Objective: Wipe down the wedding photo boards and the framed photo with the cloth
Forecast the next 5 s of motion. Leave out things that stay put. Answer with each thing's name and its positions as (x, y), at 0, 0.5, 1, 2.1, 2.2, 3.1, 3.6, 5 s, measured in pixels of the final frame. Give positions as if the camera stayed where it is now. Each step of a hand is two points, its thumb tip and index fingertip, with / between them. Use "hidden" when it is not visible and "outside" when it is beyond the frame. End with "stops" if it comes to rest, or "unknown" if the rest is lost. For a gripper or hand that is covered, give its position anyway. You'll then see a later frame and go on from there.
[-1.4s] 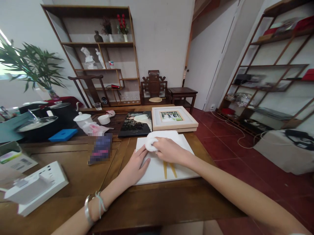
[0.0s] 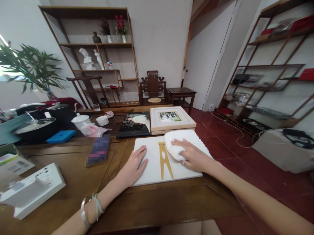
white folded cloth: (184, 142) (193, 160) (182, 139) (187, 152) (192, 160) (191, 163) (179, 146) (169, 143)
right hand: (184, 159)/(179, 161) (199, 187)/(191, 190) (185, 153)/(179, 155) (192, 172)/(186, 176) (198, 182)/(190, 187) (194, 184)/(186, 187) (176, 161)/(167, 161) (164, 158)/(156, 156)

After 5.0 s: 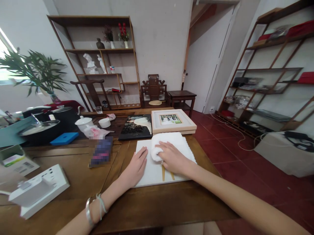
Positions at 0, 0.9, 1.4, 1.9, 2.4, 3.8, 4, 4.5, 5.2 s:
white folded cloth: (170, 145) (161, 154) (168, 146) (153, 139) (186, 144) (188, 152) (182, 139) (198, 172) (185, 148)
left hand: (147, 159)/(150, 150) (139, 150)/(143, 142) (145, 157)/(149, 152) (147, 160)/(151, 151) stops
right hand: (166, 160)/(158, 158) (154, 177)/(151, 177) (167, 161)/(163, 162) (149, 146)/(152, 149) (190, 159)/(187, 162) (186, 170)/(185, 172) (177, 151)/(176, 153) (201, 198)/(194, 202) (183, 164)/(178, 164)

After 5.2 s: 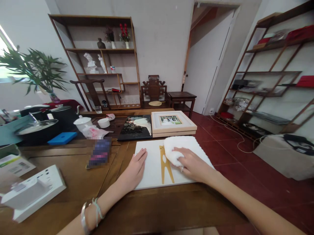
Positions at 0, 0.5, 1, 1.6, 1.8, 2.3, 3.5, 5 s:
white folded cloth: (185, 150) (180, 149) (179, 177) (171, 153) (176, 178) (166, 150) (163, 155) (201, 177)
right hand: (182, 166)/(178, 166) (172, 162)/(168, 160) (167, 209)/(169, 206) (162, 175)/(160, 172) (161, 212)/(163, 205) (156, 166)/(153, 163) (163, 174)/(160, 175) (211, 204)/(206, 211)

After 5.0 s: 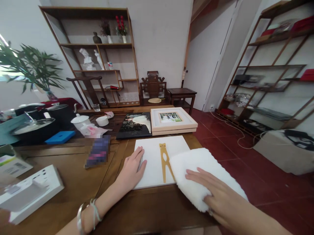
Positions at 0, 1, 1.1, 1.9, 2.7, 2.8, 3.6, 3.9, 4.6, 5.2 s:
white folded cloth: (202, 175) (196, 167) (189, 154) (199, 174) (190, 159) (193, 166) (182, 176) (173, 152) (171, 160) (170, 173)
right hand: (212, 202)/(207, 209) (202, 191)/(197, 197) (193, 173)/(188, 176) (206, 202)/(199, 208) (192, 175)/(188, 178) (197, 184)/(190, 186) (171, 201)/(175, 206) (164, 171)/(161, 170) (160, 183)/(158, 182) (156, 203)/(158, 203)

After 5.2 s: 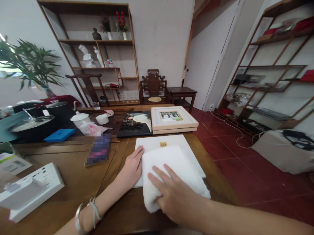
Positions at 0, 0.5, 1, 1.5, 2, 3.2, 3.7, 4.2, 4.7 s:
white folded cloth: (171, 172) (161, 150) (167, 156) (151, 138) (180, 139) (188, 149) (187, 147) (197, 166) (183, 142)
left hand: (142, 158)/(146, 150) (138, 151)/(141, 141) (144, 156)/(148, 154) (146, 160)/(150, 156) (146, 161)/(149, 155) (148, 162)/(149, 152) (148, 161)/(148, 151) (144, 158)/(146, 149) (143, 158)/(145, 148)
right hand: (157, 202)/(159, 202) (152, 170)/(149, 170) (168, 177)/(164, 181) (145, 147)/(145, 151) (180, 143)/(180, 148) (192, 166)/(188, 171) (188, 161)/(182, 166) (199, 190)/(195, 195) (180, 153)/(175, 155)

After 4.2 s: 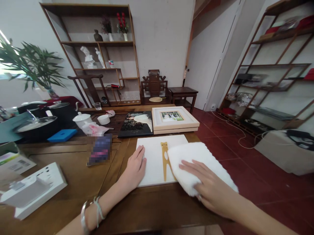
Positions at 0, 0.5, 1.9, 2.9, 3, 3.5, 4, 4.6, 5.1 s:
white folded cloth: (198, 166) (184, 141) (171, 149) (165, 146) (164, 154) (169, 148) (155, 138) (192, 147) (190, 150)
right hand: (200, 190)/(196, 195) (181, 153)/(176, 155) (163, 167)/(159, 167) (157, 162)/(154, 163) (155, 175)/(155, 178) (169, 166)/(165, 168) (151, 147)/(151, 150) (198, 163)/(195, 169) (195, 165)/(189, 171)

